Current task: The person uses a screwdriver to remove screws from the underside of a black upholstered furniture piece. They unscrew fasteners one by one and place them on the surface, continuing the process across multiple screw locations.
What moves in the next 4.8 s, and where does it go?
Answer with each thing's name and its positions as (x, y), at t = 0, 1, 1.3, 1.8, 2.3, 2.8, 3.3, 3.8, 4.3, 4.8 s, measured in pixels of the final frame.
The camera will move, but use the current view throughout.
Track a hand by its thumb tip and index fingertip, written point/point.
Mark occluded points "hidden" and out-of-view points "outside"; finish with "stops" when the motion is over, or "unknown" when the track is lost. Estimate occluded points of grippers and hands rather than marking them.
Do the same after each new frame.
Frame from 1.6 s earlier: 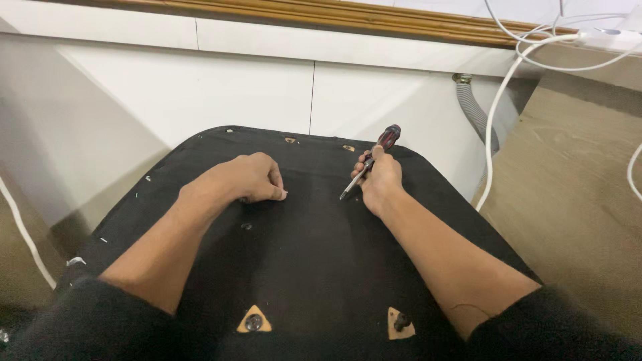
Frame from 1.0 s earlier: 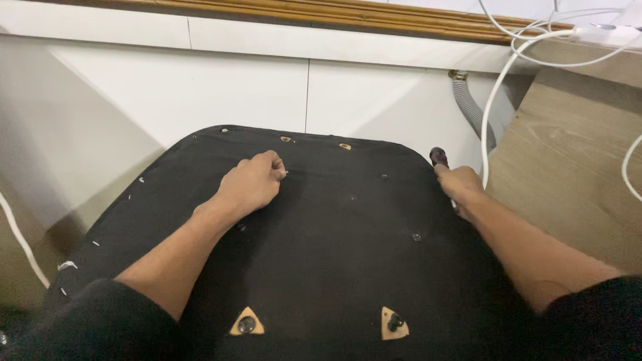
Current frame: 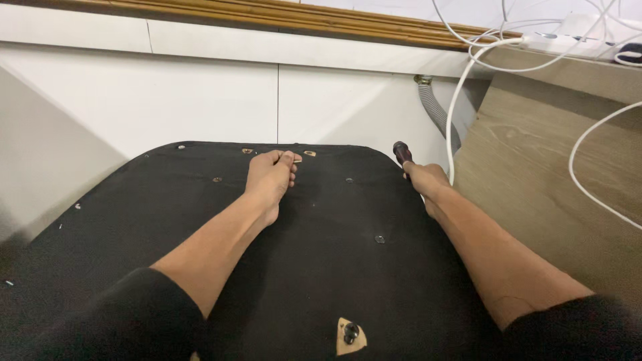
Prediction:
red and black screwdriver: (410, 172) (374, 144) (372, 143) (368, 136) (357, 122) (351, 119) (358, 116) (363, 111) (353, 115) (344, 117)
small black screw: (349, 179) (349, 179) (349, 179) (349, 179) (349, 179) (327, 185) (325, 182) stops
left hand: (291, 154)/(302, 162) (300, 164)/(314, 164) (305, 165)/(314, 164) (301, 174)/(317, 165) (317, 166)/(313, 177) (323, 177)/(321, 176) (320, 177)/(322, 173) stops
right hand: (407, 164)/(404, 177) (366, 150)/(362, 149) (369, 145)/(361, 151) (364, 139)/(355, 145) (345, 133)/(343, 139) (342, 132)/(339, 135) (349, 114)/(349, 117) (358, 118)/(349, 120) (348, 114)/(352, 117) (337, 126)/(331, 122)

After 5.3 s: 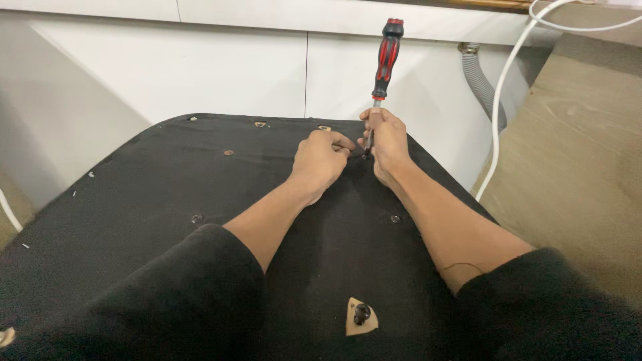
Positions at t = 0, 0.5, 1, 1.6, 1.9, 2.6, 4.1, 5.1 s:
right hand: (372, 110)/(362, 119) (372, 116)/(372, 115) (371, 115)/(376, 118) (373, 113)/(367, 121) (365, 119)/(371, 119) (371, 117)/(370, 123) (366, 115)/(364, 121) (370, 127)/(369, 115)

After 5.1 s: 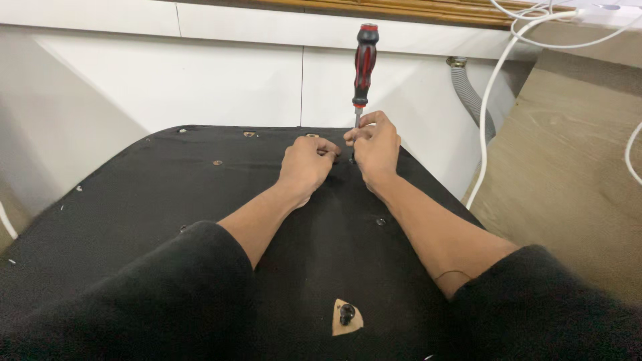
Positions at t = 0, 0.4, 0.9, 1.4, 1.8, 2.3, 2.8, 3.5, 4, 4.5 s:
red and black screwdriver: (360, 94) (370, 95) (383, 101) (376, 97) (371, 95) (371, 95) (371, 94) (361, 95) (380, 100) (390, 100)
right hand: (360, 134)/(358, 124) (354, 132)/(352, 132) (357, 134)/(364, 130) (361, 134)/(355, 132) (358, 132)/(362, 131) (353, 131)/(352, 137) (355, 133)/(352, 131) (349, 135)/(351, 135) (355, 135)/(354, 135) (366, 135)/(362, 124)

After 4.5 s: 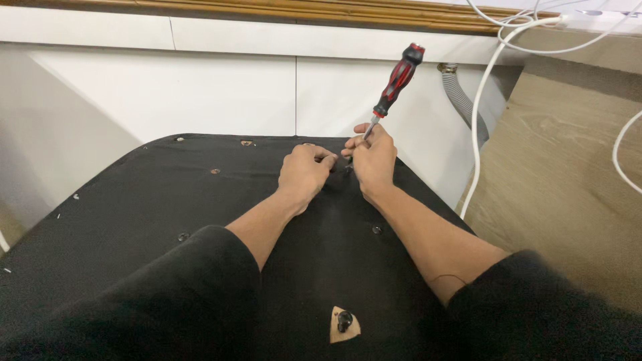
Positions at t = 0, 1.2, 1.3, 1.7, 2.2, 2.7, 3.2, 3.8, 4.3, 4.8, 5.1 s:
red and black screwdriver: (382, 107) (346, 139) (345, 138) (343, 138) (344, 138) (347, 140) (345, 133) (337, 137) stops
left hand: (333, 159)/(331, 162) (331, 156)/(324, 164) (330, 156)/(325, 166) (329, 155)/(324, 166) (328, 155)/(324, 166) (330, 155)/(325, 175) (329, 150)/(324, 173) stops
right hand: (360, 141)/(356, 131) (344, 163)/(348, 162) (347, 166)/(345, 165) (347, 165)/(344, 163) (349, 169)/(342, 164) (347, 164)/(340, 159) (345, 165)/(344, 156) (346, 164)/(352, 160) (344, 164)/(350, 162) (341, 166)/(350, 159) (350, 166)/(344, 159)

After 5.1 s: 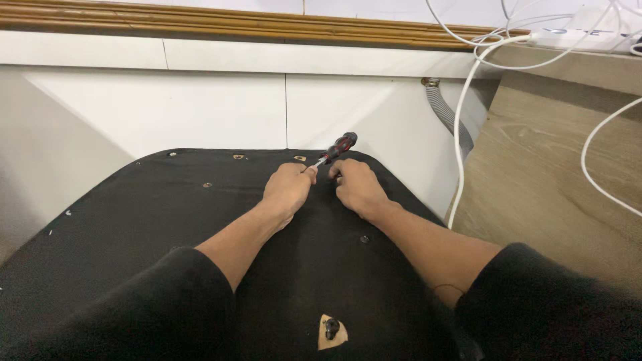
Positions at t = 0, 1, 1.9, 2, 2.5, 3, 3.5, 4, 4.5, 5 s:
red and black screwdriver: (326, 157) (325, 158) (324, 158) (325, 158) (325, 159) (326, 160) (325, 160) (325, 158) (323, 159) (316, 141)
left hand: (313, 167)/(311, 187) (313, 165)/(312, 186) (312, 166)/(313, 186) (312, 166)/(311, 185) (313, 166)/(312, 185) (313, 169)/(311, 188) (312, 167)/(312, 189) (313, 166)/(312, 185) (312, 166)/(311, 185) (303, 157)/(307, 176)

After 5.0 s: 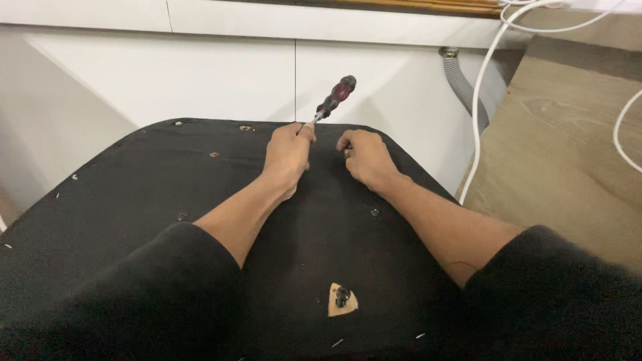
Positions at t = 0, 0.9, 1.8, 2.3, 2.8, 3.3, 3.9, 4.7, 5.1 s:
red and black screwdriver: (324, 110) (332, 123) stops
right hand: (349, 156)/(342, 151) (343, 149)/(341, 141) (339, 153)/(353, 150) (345, 151)/(346, 149) (343, 153)/(351, 136) (343, 152)/(352, 154) (342, 151)/(357, 149) (351, 149)/(353, 136) (344, 151)/(354, 152)

